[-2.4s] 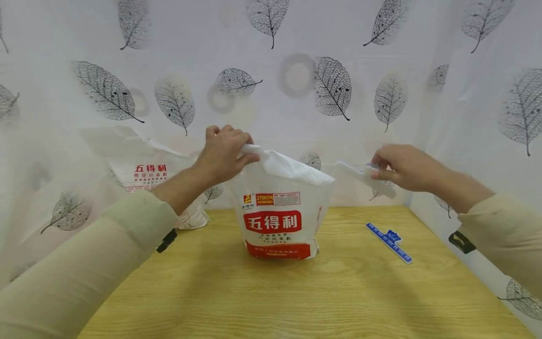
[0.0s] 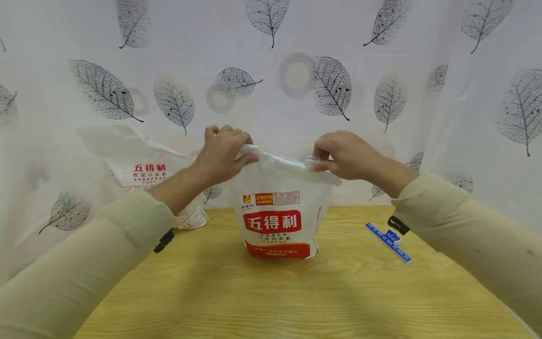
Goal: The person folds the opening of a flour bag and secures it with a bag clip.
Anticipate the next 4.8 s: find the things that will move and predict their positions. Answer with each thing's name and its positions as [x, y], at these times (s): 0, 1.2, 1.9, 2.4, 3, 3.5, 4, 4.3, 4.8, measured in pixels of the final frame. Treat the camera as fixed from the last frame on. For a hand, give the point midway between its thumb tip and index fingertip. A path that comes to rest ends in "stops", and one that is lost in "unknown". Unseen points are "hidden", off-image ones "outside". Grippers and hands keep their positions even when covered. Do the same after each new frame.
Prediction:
white bag clip: [310, 168] [300, 159] stops
left hand: [254, 154] [237, 144] [213, 147] [218, 173] [234, 202] [247, 217] [254, 229] [254, 235] [250, 238]
right hand: [316, 165] [307, 161] [322, 181] [326, 206] [316, 223] [310, 235] [310, 240] stops

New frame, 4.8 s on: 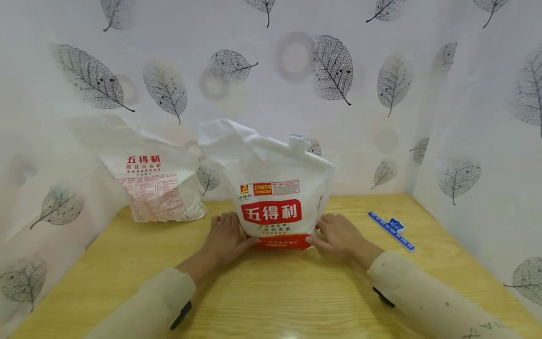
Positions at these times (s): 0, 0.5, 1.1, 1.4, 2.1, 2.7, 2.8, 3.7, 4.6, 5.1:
white flour bag with bold red label: [275, 191] [275, 190] [276, 188] [276, 187] [275, 186] [275, 186] [275, 185] [275, 182] [275, 178] [275, 176]
left hand: [249, 230] [250, 230] [250, 227] [251, 226] [251, 226] [250, 226] [251, 226] [251, 221] [253, 217] [252, 214]
right hand: [307, 229] [306, 228] [307, 227] [308, 226] [309, 231] [308, 231] [308, 230] [307, 223] [308, 220] [307, 217]

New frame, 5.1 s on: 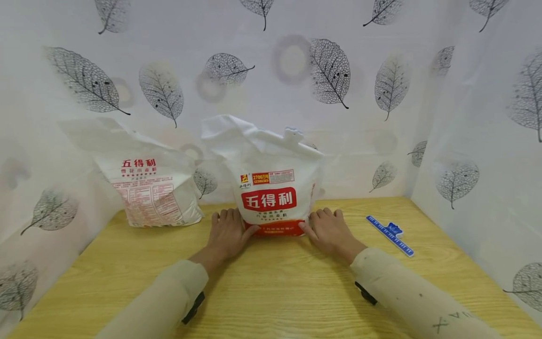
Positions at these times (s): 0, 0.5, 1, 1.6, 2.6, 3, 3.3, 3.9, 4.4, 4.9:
white flour bag with bold red label: [272, 180] [272, 178] [272, 175] [271, 171] [271, 167] stops
left hand: [249, 218] [249, 218] [249, 216] [248, 216] [250, 212] [250, 211] [249, 213] [237, 216] [226, 219] [217, 222]
right hand: [305, 221] [305, 219] [305, 217] [306, 216] [305, 211] [305, 211] [303, 212] [295, 216] [285, 219] [275, 222]

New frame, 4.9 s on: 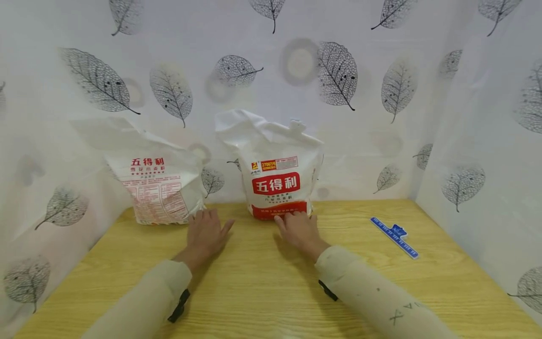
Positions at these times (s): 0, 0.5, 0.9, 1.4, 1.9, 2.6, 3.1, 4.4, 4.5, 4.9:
left hand: [223, 221] [214, 221] [208, 222] [199, 224] [192, 227] [180, 228] [168, 228] [150, 226] stops
right hand: [280, 222] [273, 222] [268, 225] [263, 226] [256, 227] [248, 228] [243, 228] [219, 228] [217, 229] [209, 225]

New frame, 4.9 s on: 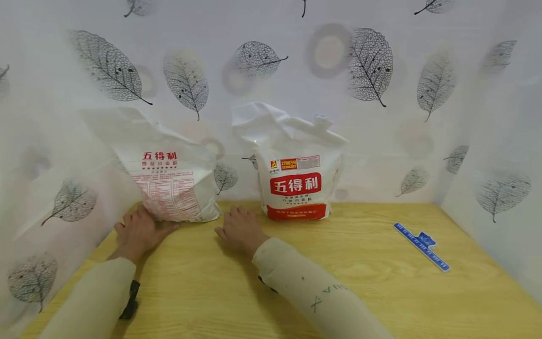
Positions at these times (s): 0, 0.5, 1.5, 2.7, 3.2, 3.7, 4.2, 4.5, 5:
white flour bag with fine red print: [165, 169] [164, 169] hidden [170, 188] [176, 194] [175, 195] [181, 196] [182, 198] [187, 198]
right hand: [222, 225] [215, 221] [210, 220] [214, 229] [222, 243] [225, 239] [230, 242] [232, 244] [234, 244]

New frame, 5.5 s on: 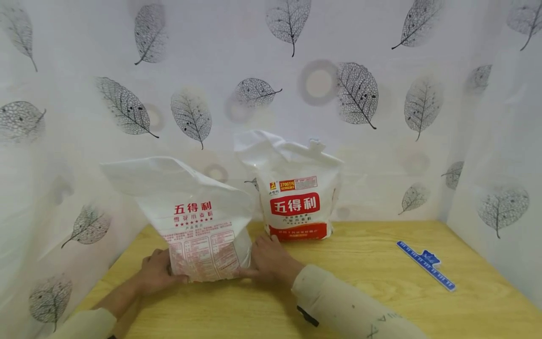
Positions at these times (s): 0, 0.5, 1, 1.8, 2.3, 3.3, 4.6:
white flour bag with fine red print: [197, 220] [202, 221] [207, 221] [218, 222] [228, 224] [240, 224] [254, 223]
left hand: [188, 264] [192, 266] [198, 267] [208, 269] [218, 269] [229, 268] [241, 269]
right hand: [242, 262] [244, 261] [250, 262] [257, 261] [264, 262] [278, 264] [292, 269]

